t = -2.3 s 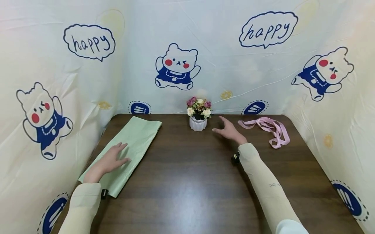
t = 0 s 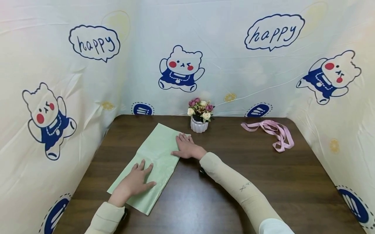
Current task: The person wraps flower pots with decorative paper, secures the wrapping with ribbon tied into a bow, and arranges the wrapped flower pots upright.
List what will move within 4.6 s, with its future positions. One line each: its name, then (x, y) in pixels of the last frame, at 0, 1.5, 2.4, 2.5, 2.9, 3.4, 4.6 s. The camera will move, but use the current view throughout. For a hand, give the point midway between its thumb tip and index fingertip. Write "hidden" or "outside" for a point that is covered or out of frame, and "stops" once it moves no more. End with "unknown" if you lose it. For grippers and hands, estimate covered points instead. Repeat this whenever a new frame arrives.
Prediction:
green and cream wrapping paper: (154, 162) (180, 169) (202, 169) (204, 168) (210, 168) stops
left hand: (148, 175) (173, 189) (196, 193) (198, 192) (204, 193) (193, 170) (183, 166)
right hand: (168, 144) (186, 149) (205, 147) (207, 147) stops

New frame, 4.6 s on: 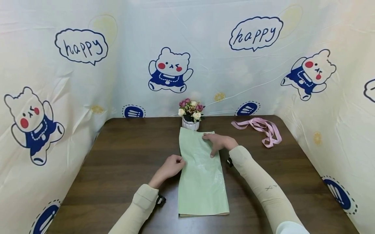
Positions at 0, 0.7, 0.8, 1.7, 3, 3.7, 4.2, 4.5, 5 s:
left hand: (175, 165) (188, 162) (190, 163) (193, 178) (176, 178) (171, 177) stops
right hand: (200, 147) (189, 149) (190, 151) (202, 147) (226, 147) (233, 148) (232, 152) (231, 148) (215, 163)

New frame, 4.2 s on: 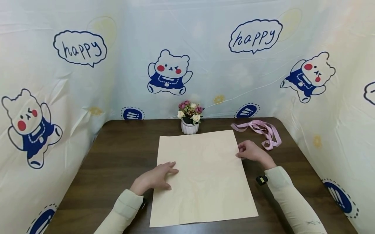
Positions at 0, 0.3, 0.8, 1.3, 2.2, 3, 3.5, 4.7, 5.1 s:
left hand: (169, 181) (169, 181) (167, 180) (167, 178) (168, 186) (170, 199) stops
right hand: (232, 154) (231, 151) (214, 166) (214, 167) (213, 167) (194, 131) (186, 128) (185, 126) (186, 124)

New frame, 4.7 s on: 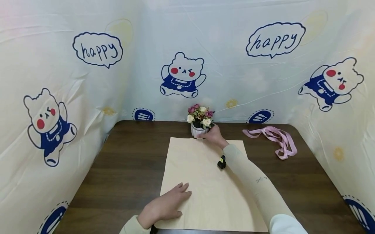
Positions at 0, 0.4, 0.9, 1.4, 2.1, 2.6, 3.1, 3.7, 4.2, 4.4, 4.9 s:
green and cream wrapping paper: (209, 178) (209, 178) (209, 175) (210, 169) (209, 167) stops
white pot with flowers: (200, 124) (201, 120) (208, 116) (204, 122) (192, 134) (188, 142) (186, 147) (186, 150) stops
left hand: (180, 204) (180, 203) (180, 198) (183, 192) (183, 188) stops
right hand: (195, 129) (196, 128) (202, 123) (202, 132) (194, 142) (192, 147) (190, 151) (190, 153) stops

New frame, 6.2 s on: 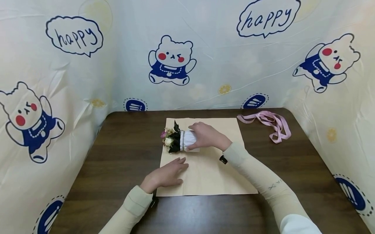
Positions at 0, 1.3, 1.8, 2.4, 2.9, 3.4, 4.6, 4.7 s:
left hand: (179, 173) (188, 142) (186, 144) (187, 144) (188, 142) (187, 144) (197, 140) (196, 137)
right hand: (183, 139) (233, 141) (234, 142) (231, 142) (225, 139) (215, 131) (197, 125) (197, 125)

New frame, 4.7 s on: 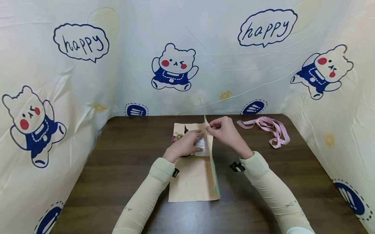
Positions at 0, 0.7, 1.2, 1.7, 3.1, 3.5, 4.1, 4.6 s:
white pot with flowers: (190, 144) (178, 151) stops
left hand: (199, 142) (184, 131) (185, 133) (177, 137) (175, 145) (177, 144) (192, 149) (193, 157)
right hand: (200, 129) (190, 133) (185, 137) (190, 137) (189, 148) stops

